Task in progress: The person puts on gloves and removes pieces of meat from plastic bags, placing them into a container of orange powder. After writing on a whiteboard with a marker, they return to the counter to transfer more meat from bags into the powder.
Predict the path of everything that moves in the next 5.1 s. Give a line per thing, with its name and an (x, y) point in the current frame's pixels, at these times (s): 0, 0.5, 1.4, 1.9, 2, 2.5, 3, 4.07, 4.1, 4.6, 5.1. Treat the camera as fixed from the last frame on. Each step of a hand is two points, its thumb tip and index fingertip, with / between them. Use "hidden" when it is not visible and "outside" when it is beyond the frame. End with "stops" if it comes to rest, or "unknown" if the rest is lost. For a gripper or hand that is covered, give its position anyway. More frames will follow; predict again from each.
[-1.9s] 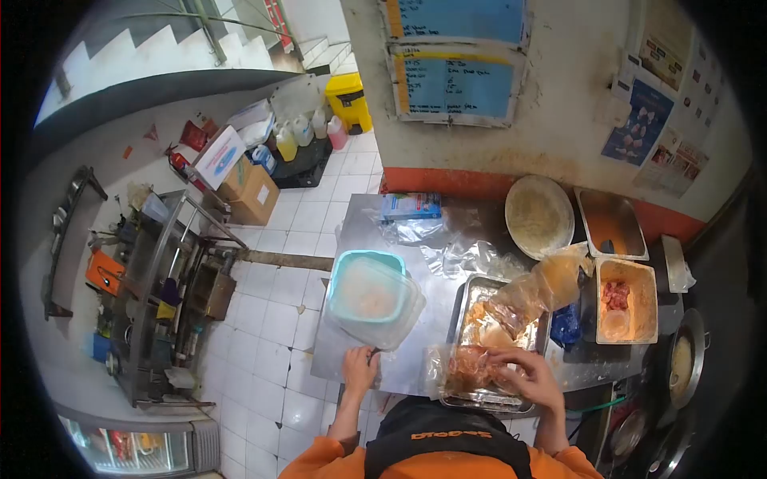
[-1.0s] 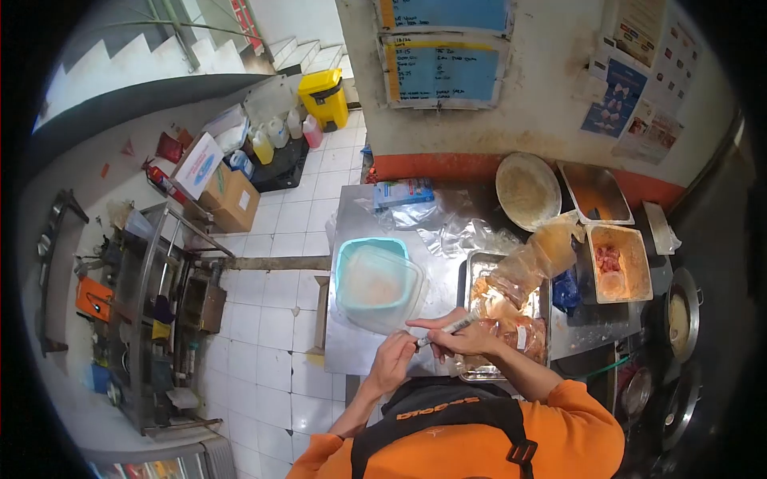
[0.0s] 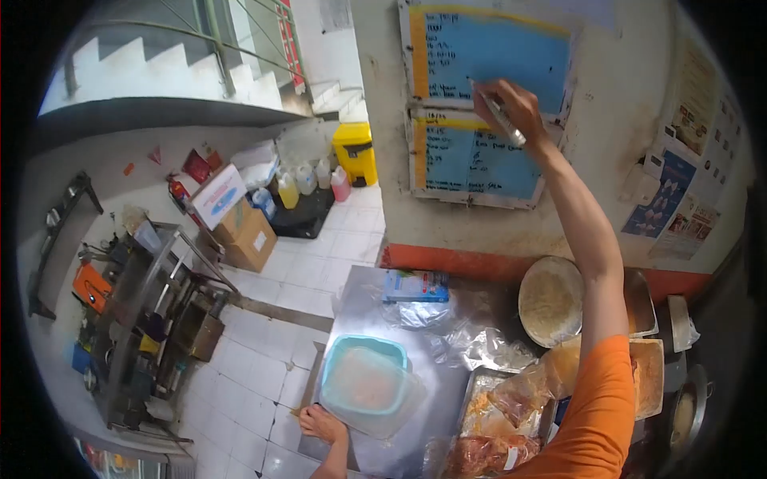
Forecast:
white marker pen: (502, 119) (505, 126) (515, 122) (515, 118) (516, 121) (519, 124) (521, 122) (504, 60) (504, 61) (478, 78) (489, 82)
left hand: (317, 408)/(315, 410) (329, 408)/(313, 406) (335, 407)/(314, 406) (334, 408)/(314, 406) (335, 408)/(315, 406) (334, 408)/(314, 406) (334, 409)/(314, 407) (330, 407)/(317, 408) (331, 406)/(317, 407) stops
right hand: (480, 95)/(484, 88) (476, 101)/(485, 101) (483, 97)/(492, 101) (490, 93)/(499, 102) (488, 96)/(498, 104) (491, 99)/(498, 106) (492, 98)/(501, 108) (496, 29)/(493, 24) (498, 30)/(495, 23) (462, 66)/(464, 56) (468, 65)/(471, 54)

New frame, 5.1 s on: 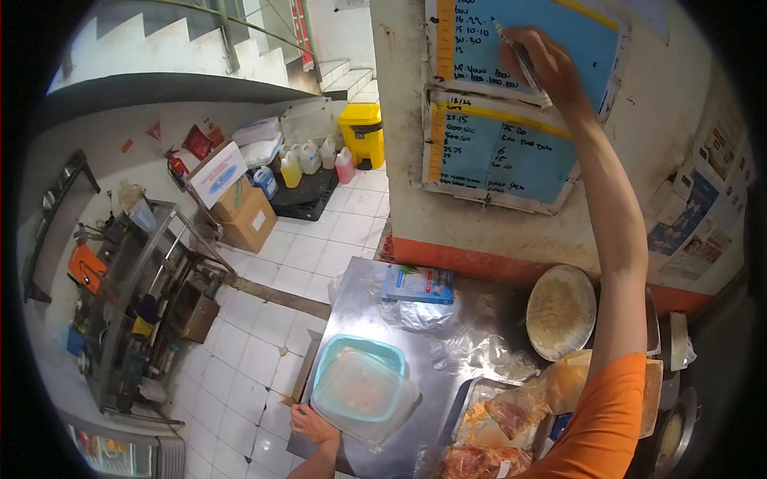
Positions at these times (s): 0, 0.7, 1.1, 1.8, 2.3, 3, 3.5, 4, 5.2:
white marker pen: (527, 69) (533, 56) (533, 57) (535, 77) (538, 76) (556, 72) (566, 66) (572, 67) (578, 70)
right hand: (503, 47)/(510, 34) (508, 30)/(518, 19) (510, 28)/(519, 18) (503, 56)/(512, 52) (504, 49)/(515, 48) (527, 36)/(539, 42) (542, 28)/(551, 36) (548, 30)/(553, 41) (552, 31)/(553, 41)

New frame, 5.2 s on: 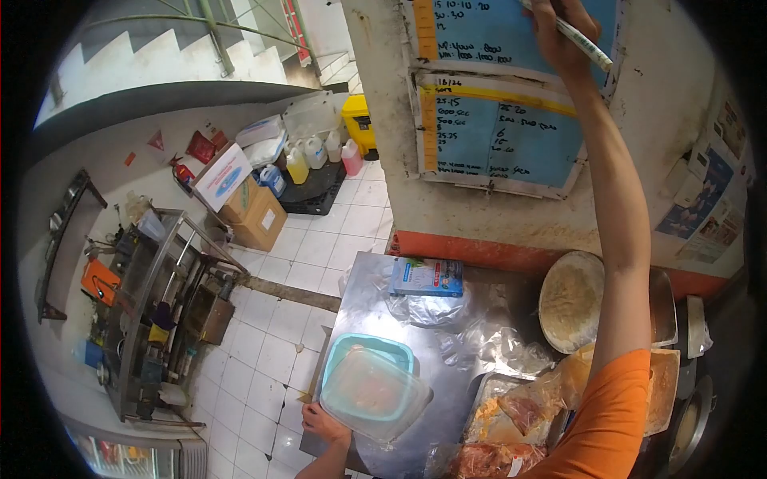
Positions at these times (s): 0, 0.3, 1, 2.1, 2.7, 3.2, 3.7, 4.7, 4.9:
white marker pen: (575, 37) (572, 38) (570, 35) (555, 30) (560, 29) (521, 55) (529, 54) (563, 248) outside
left hand: (341, 406)/(317, 406) (342, 407)/(317, 406) (344, 408)/(316, 405) (344, 408)/(317, 406) (344, 407)/(316, 406) (342, 407)/(317, 406) (342, 407)/(316, 406) (331, 405)/(318, 406) (319, 410)/(318, 410)
right hand: outside/(543, 7) outside/(543, 6) (547, 5)/(542, 24) outside outside (499, 26)/(506, 20) (494, 37)/(500, 30) (536, 236)/(528, 230) outside/(444, 472)

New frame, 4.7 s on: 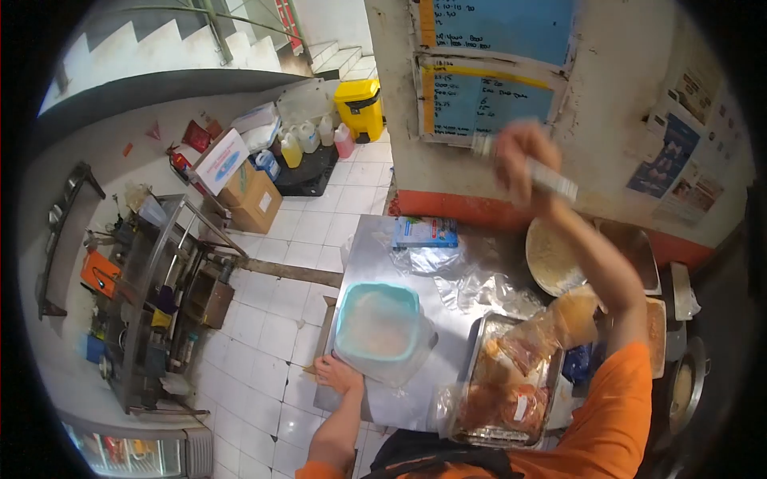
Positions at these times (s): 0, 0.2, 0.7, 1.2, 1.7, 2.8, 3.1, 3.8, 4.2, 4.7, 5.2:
white marker pen: (533, 171) (495, 382) (494, 451) (470, 458) (454, 457) (444, 384) stops
black marker cap: hidden hidden (430, 433) (427, 458) (434, 449) (419, 392) stops
left hand: (343, 356)/(331, 358) (333, 361)/(331, 362) (432, 441)/(436, 429) (425, 462)/(432, 455) (431, 446)/(431, 451) (506, 428)/(500, 413) (577, 441)/(581, 430) (659, 380)/(663, 369) (657, 372)/(657, 363) (651, 370)/(640, 375) (653, 385)/(644, 388)
right hand: (508, 145)/(503, 146) (467, 383)/(463, 375) (473, 449)/(467, 443) (451, 457)/(449, 460) (441, 476)/(457, 453) (642, 387)/(639, 383) (630, 339)/(630, 333) (657, 374)/(659, 360) (671, 348)/(662, 335) (650, 338)/(655, 326) (677, 323)/(680, 313)

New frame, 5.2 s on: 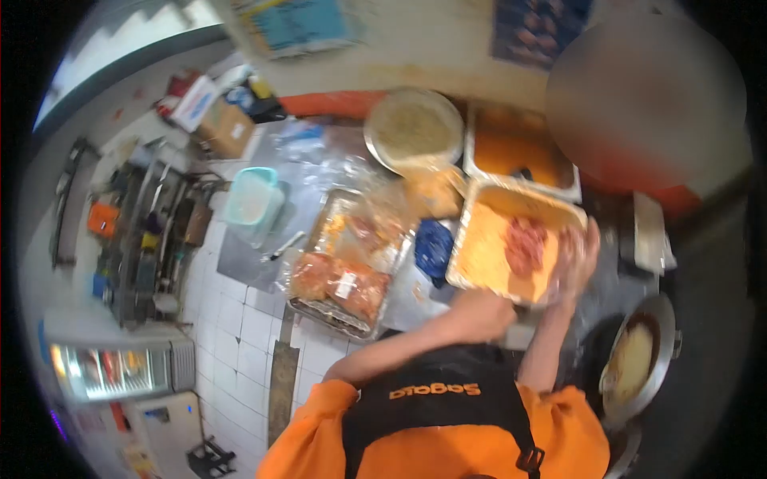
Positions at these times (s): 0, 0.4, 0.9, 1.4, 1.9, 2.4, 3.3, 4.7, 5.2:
left hand: (507, 310)/(497, 310) (384, 246)/(389, 258) (288, 268)/(282, 258) (286, 230)/(286, 224) (339, 165)/(338, 157) (322, 147)/(321, 141) (265, 334)/(261, 320) (399, 312)/(404, 299) (434, 304)/(418, 307)
right hand: (575, 232)/(587, 221) (564, 227)/(566, 234) (498, 215)/(504, 197) (489, 208)/(493, 199) (563, 272)/(566, 266) (543, 246)/(546, 239) (327, 163)/(332, 165) (442, 299)/(444, 284) (433, 293)/(442, 283)

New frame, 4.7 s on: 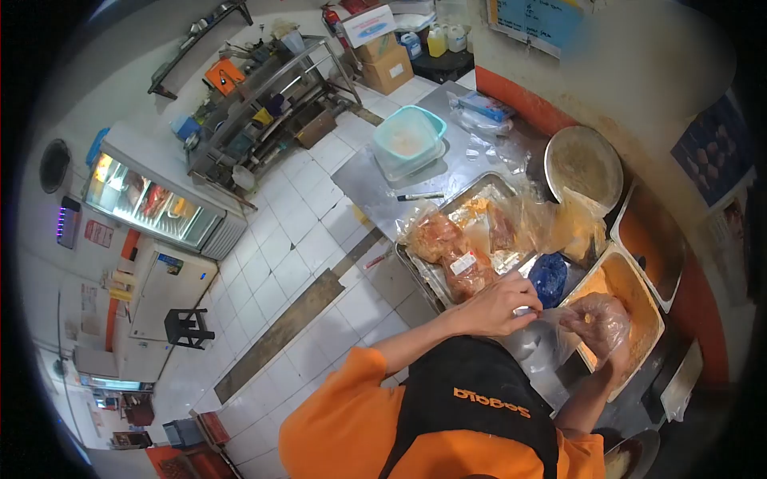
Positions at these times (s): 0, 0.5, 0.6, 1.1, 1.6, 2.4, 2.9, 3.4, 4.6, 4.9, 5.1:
left hand: (529, 316)/(539, 307) (555, 325)/(540, 320) (555, 323)/(540, 321) (550, 285)/(545, 288) (576, 274)/(587, 265) (581, 253)/(594, 245) (564, 233)/(582, 234) (549, 229)/(580, 240) (425, 210)/(462, 193) (415, 205)/(428, 194) (410, 215)/(400, 210)
right hand: (565, 324)/(573, 313) (564, 315)/(574, 312) (561, 310)/(567, 313) (555, 304)/(561, 302) (569, 305)/(576, 302) (569, 301)/(578, 293) (564, 284)/(568, 277) (548, 280)/(551, 281) (458, 264)/(455, 255) (443, 266)/(436, 259) (463, 266)/(455, 258)

